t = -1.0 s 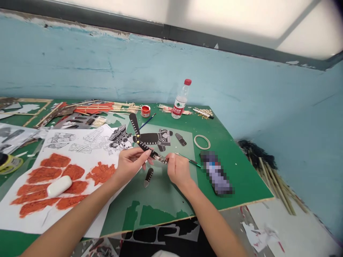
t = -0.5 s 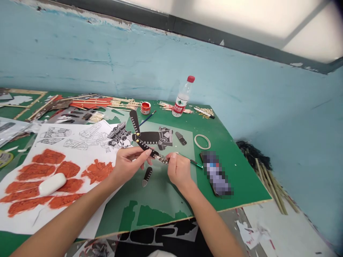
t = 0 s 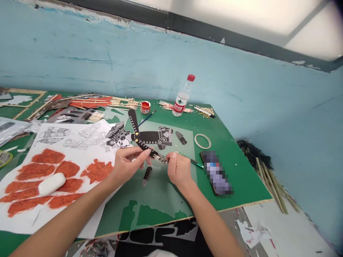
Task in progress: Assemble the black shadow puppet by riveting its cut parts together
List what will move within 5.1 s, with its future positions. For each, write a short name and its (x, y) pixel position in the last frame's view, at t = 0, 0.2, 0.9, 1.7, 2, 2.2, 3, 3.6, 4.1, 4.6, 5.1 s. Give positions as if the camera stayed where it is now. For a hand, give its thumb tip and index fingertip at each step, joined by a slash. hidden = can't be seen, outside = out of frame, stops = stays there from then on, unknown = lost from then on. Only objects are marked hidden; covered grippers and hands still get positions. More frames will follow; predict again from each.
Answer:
black jointed shadow puppet: (143, 136) (143, 137) (142, 136) (142, 138) (142, 138) (142, 138) (142, 138) (142, 138) (141, 133) (146, 133) (154, 139)
metal punch pliers: (166, 160) (166, 160) (166, 160) (169, 158) (168, 158) (168, 158) (170, 159) (170, 159) (169, 154) (166, 167) (174, 172)
left hand: (149, 151)/(149, 162) (149, 151)/(148, 163) (149, 151)/(148, 162) (152, 150)/(151, 160) (151, 149)/(150, 160) (150, 150)/(150, 160) (150, 151)/(149, 162) (150, 151)/(149, 162) (147, 143)/(144, 152) (153, 149)/(147, 144) (151, 151)/(150, 146)
right hand: (173, 154)/(165, 161) (173, 154)/(165, 161) (173, 154)/(165, 161) (172, 151)/(166, 160) (172, 151)/(166, 161) (172, 150)/(166, 161) (174, 152)/(168, 161) (174, 153)/(168, 161) (169, 149)/(167, 159) (162, 153)/(161, 155) (175, 147)/(171, 142)

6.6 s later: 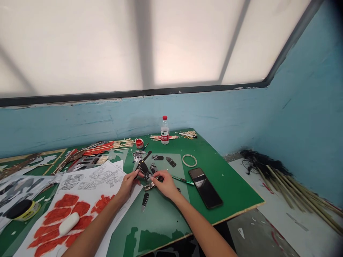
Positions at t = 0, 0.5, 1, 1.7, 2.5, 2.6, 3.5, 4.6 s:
black jointed shadow puppet: (143, 168) (144, 172) (148, 172) (148, 174) (145, 176) stops
left hand: (139, 170)/(143, 177) (144, 177)/(144, 186) (147, 182)/(148, 189) (149, 183)/(148, 190) (149, 181)/(149, 180) (149, 181)/(149, 180) (146, 178)/(145, 176) (147, 179)/(146, 176)
right hand: (152, 178)/(153, 178) (157, 172)/(159, 162) (157, 171)/(156, 176) (153, 175)/(152, 177) (151, 177)/(150, 180) (151, 179)/(150, 180) (197, 187)/(209, 179) (199, 189)/(209, 189)

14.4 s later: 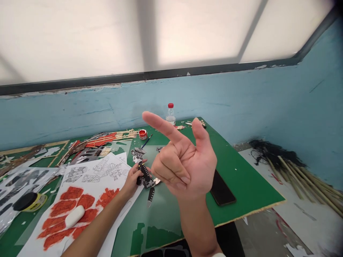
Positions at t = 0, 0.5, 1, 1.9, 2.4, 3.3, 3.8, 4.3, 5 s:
black jointed shadow puppet: (143, 168) (143, 168) (139, 168) (130, 162) (132, 158) (136, 159) (140, 161) (140, 161) (136, 160)
metal punch pliers: (156, 181) (156, 181) (156, 181) (157, 164) (157, 161) (160, 168) (160, 168) (159, 168) (159, 165)
left hand: (145, 172)/(146, 162) (148, 169)/(148, 160) (142, 164)/(143, 162) (128, 158)/(132, 166) (138, 160)/(136, 163) (142, 163)/(139, 165) (145, 165)/(142, 167) (145, 165)/(141, 167) (143, 164)/(139, 169)
right hand: (196, 118)/(143, 115) (202, 132)/(152, 144) (152, 161)/(143, 155) (155, 170)/(152, 169) (156, 155)/(154, 164) (160, 162)/(162, 177) (160, 163)/(162, 177) (160, 163)/(162, 176) (160, 161)/(163, 171)

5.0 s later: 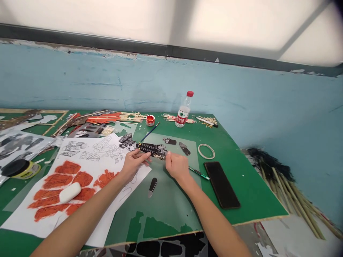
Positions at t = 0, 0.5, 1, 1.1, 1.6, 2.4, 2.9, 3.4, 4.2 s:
right hand: (168, 152)/(168, 163) (168, 152)/(168, 164) (168, 153)/(168, 166) (167, 153)/(167, 166) (167, 154)/(167, 165) (168, 153)/(168, 163) (169, 153)/(168, 162) (169, 154)/(171, 168) (168, 158)/(170, 171)

